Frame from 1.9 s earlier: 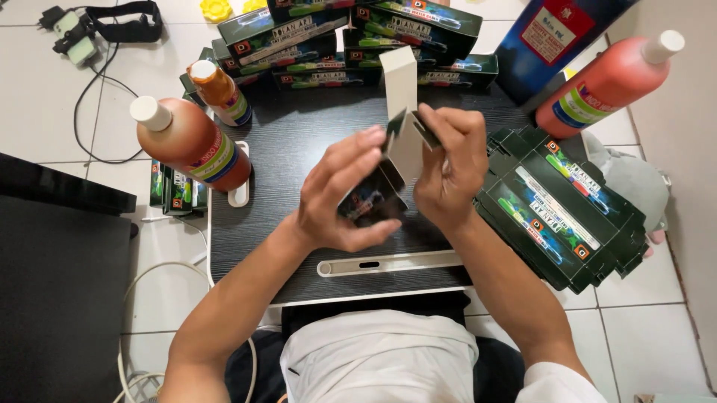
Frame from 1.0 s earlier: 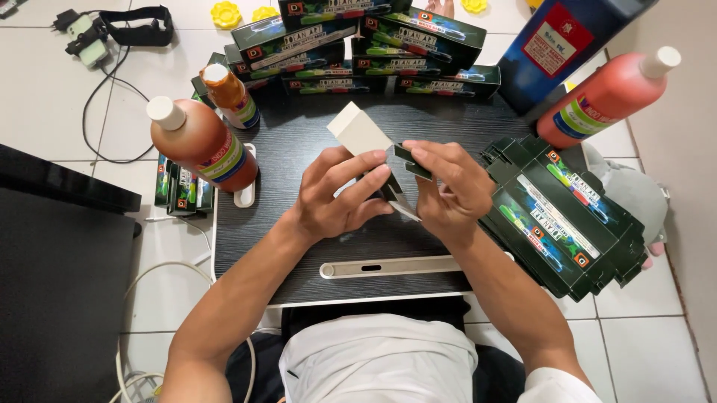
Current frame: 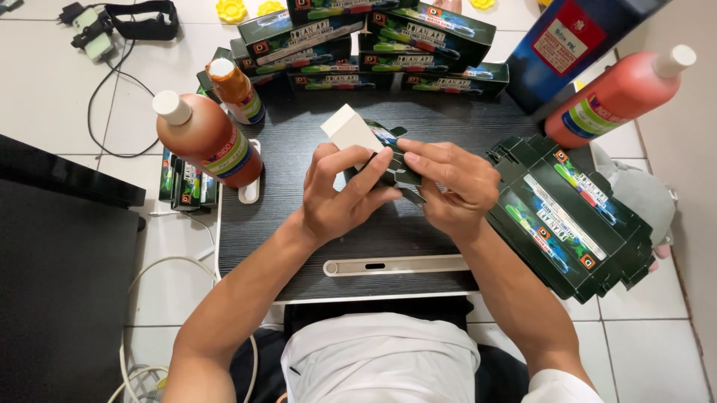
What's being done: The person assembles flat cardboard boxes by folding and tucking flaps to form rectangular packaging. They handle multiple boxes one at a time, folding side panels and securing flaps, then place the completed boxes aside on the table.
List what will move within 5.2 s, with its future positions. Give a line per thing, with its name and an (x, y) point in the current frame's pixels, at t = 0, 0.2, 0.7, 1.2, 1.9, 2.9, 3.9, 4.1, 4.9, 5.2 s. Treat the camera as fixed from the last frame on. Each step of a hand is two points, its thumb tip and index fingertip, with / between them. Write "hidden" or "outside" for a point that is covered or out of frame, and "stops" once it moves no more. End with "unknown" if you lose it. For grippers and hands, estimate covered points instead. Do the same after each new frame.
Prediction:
dark green printed cardboard box: (380, 159) (379, 159) (376, 149) (389, 145) (378, 157) (389, 161) (398, 169) (396, 169) (397, 105) (410, 83)
left hand: (398, 190)/(389, 155) (401, 191)/(390, 151) (398, 188)/(387, 146) (402, 189)/(382, 162) (394, 186)/(398, 169) (402, 189)/(410, 160) (407, 201)/(410, 189) (411, 214)/(414, 213) (397, 203)/(411, 202) (390, 175)/(410, 178)
right hand: (409, 160)/(401, 164) (409, 158)/(399, 161) (403, 178)/(395, 161) (402, 165)/(408, 151) (410, 174)/(416, 155) (414, 171)/(425, 155) (418, 188)/(435, 188) (421, 196)/(428, 188) (404, 194)/(414, 194) (398, 166)/(400, 173)

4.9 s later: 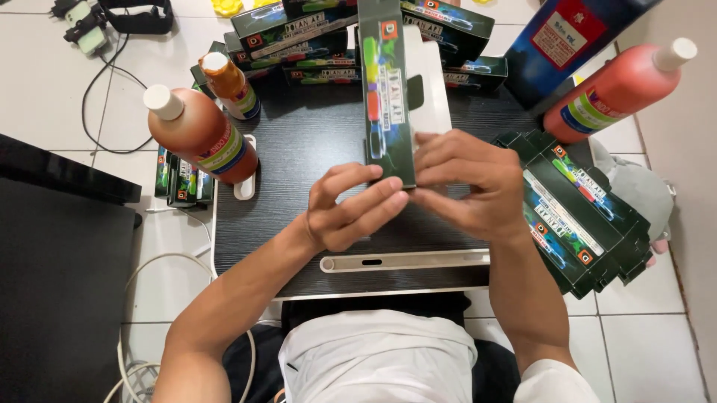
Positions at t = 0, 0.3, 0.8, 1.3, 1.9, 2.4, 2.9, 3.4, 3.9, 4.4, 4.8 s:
dark green printed cardboard box: (394, 98) (408, 75) (396, 66) (403, 74) (389, 74) (348, 79) (382, 149) (396, 178) (396, 184) (391, 186) (391, 186)
left hand: (395, 199)/(409, 197) (388, 171)/(408, 173) (378, 141)/(372, 105) (387, 151)/(385, 121) (394, 147)/(382, 129) (359, 124)/(348, 110) (407, 166)/(368, 152) (383, 242)/(390, 145) (422, 250)/(392, 197) (381, 201)/(373, 199) (388, 191)/(386, 187)
right hand: (402, 190)/(412, 190) (395, 162)/(398, 168) (392, 146)/(394, 154) (400, 145)/(393, 164) (393, 150)/(395, 160) (394, 147)/(400, 160) (413, 158)/(402, 118) (424, 170)/(414, 163) (418, 174)/(415, 171) (411, 191)/(404, 187) (400, 190)/(397, 187)

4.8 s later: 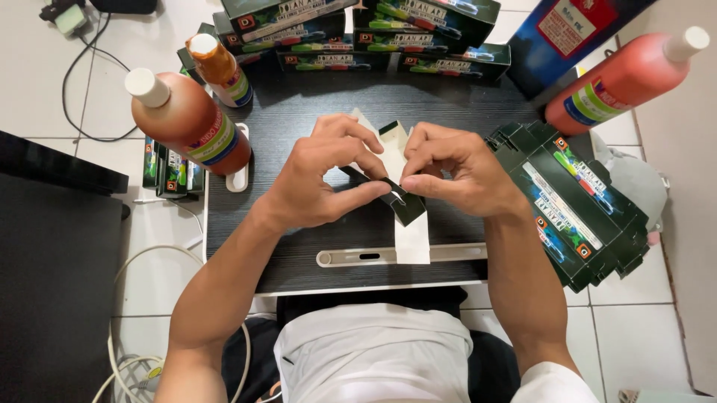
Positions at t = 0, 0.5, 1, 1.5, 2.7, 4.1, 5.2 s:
dark green printed cardboard box: (392, 179) (397, 181) (396, 185) (393, 187) (388, 182) (407, 163) (411, 90)
left hand: (389, 184)/(388, 180) (394, 186)/(394, 181) (393, 192)/(390, 190) (397, 193)/(394, 186) (410, 183)/(366, 108) (409, 179)/(402, 157) (393, 177)/(386, 171)
right hand: (401, 183)/(398, 180) (407, 183)/(407, 185) (408, 188)/(411, 192) (400, 188)/(401, 192) (408, 176)/(409, 193) (428, 122)/(435, 121) (394, 168)/(403, 165)

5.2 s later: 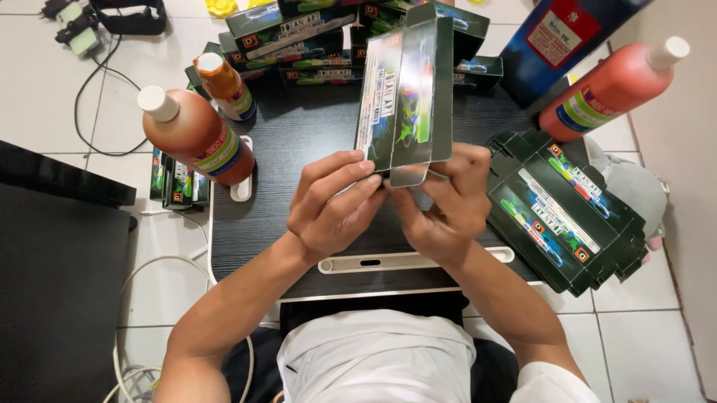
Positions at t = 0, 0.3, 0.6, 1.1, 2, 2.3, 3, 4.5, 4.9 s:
dark green printed cardboard box: (403, 101) (402, 97) (403, 97) (413, 101) (411, 123) (396, 139) (388, 140) (397, 141) (400, 141)
left hand: (389, 182)/(381, 177) (391, 172)/(381, 172) (389, 166)/(378, 171) (396, 168)/(372, 174) (373, 144)/(353, 110) (357, 131)/(348, 127) (328, 143)/(342, 121) (339, 128)/(342, 108) (341, 130)/(350, 111)
right hand: (389, 174)/(397, 171) (393, 170)/(391, 172) (384, 169)/(387, 169) (383, 164)/(384, 171) (465, 119)/(470, 109) (453, 140)/(463, 118) (447, 140)/(461, 105) (448, 136)/(452, 137) (449, 130)/(452, 137)

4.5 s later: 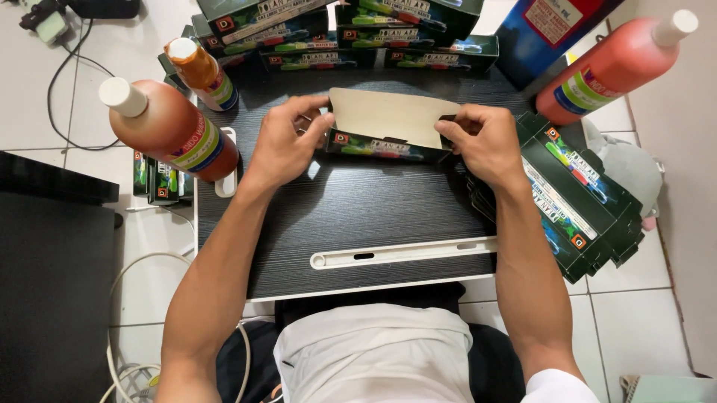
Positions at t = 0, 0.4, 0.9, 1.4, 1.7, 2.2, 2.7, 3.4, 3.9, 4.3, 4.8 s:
dark green printed cardboard box: (389, 131) (392, 131) (385, 135) (388, 131) (384, 131) (389, 133) (389, 132) (386, 133) (386, 133) (374, 138) outside
left hand: (327, 119)/(329, 98) (329, 121)/(337, 100) (337, 116)/(327, 115) (336, 112)/(330, 111) (334, 126)/(334, 106) (348, 130)/(339, 109) (351, 141)/(343, 115) (344, 143)/(341, 114) (346, 142)/(341, 114) (333, 154)/(334, 122) outside
right hand: (442, 124)/(446, 126) (442, 118)/(446, 125) (435, 120)/(442, 129) (450, 109)/(442, 119) (440, 126)/(433, 106) (402, 139)/(432, 109) (421, 136)/(426, 114) (438, 138)/(431, 118) (435, 138)/(434, 114) (459, 100)/(460, 92) (386, 147)/(386, 143)

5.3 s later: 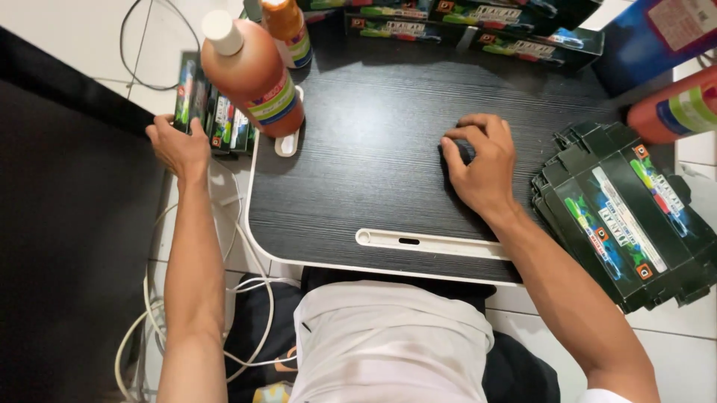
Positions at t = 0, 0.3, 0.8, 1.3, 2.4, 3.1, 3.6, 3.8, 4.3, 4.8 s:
dark green printed cardboard box: (190, 95) (198, 100) (214, 115) stops
flat printed cardboard box blank: (627, 218) (627, 218) (627, 218) (627, 218) (636, 222) (637, 215) (690, 180) (522, 142) (454, 138) (461, 143)
left hand: (198, 122)/(173, 120) (208, 118)/(173, 120) (308, 147)/(303, 146) (432, 136)/(430, 129) (429, 148)/(432, 138) (430, 151)/(432, 142) (442, 141)/(439, 136) (410, 123)/(419, 148) (410, 104)/(403, 127) (384, 123)/(428, 104)
right hand: (445, 137)/(449, 137) (445, 139)/(448, 139) (445, 141)/(451, 137) (449, 144)/(454, 142) (577, 220)/(588, 206) (593, 224)/(595, 225) outside (652, 81)/(638, 97) (499, 86)/(493, 82) (498, 89)/(494, 90)

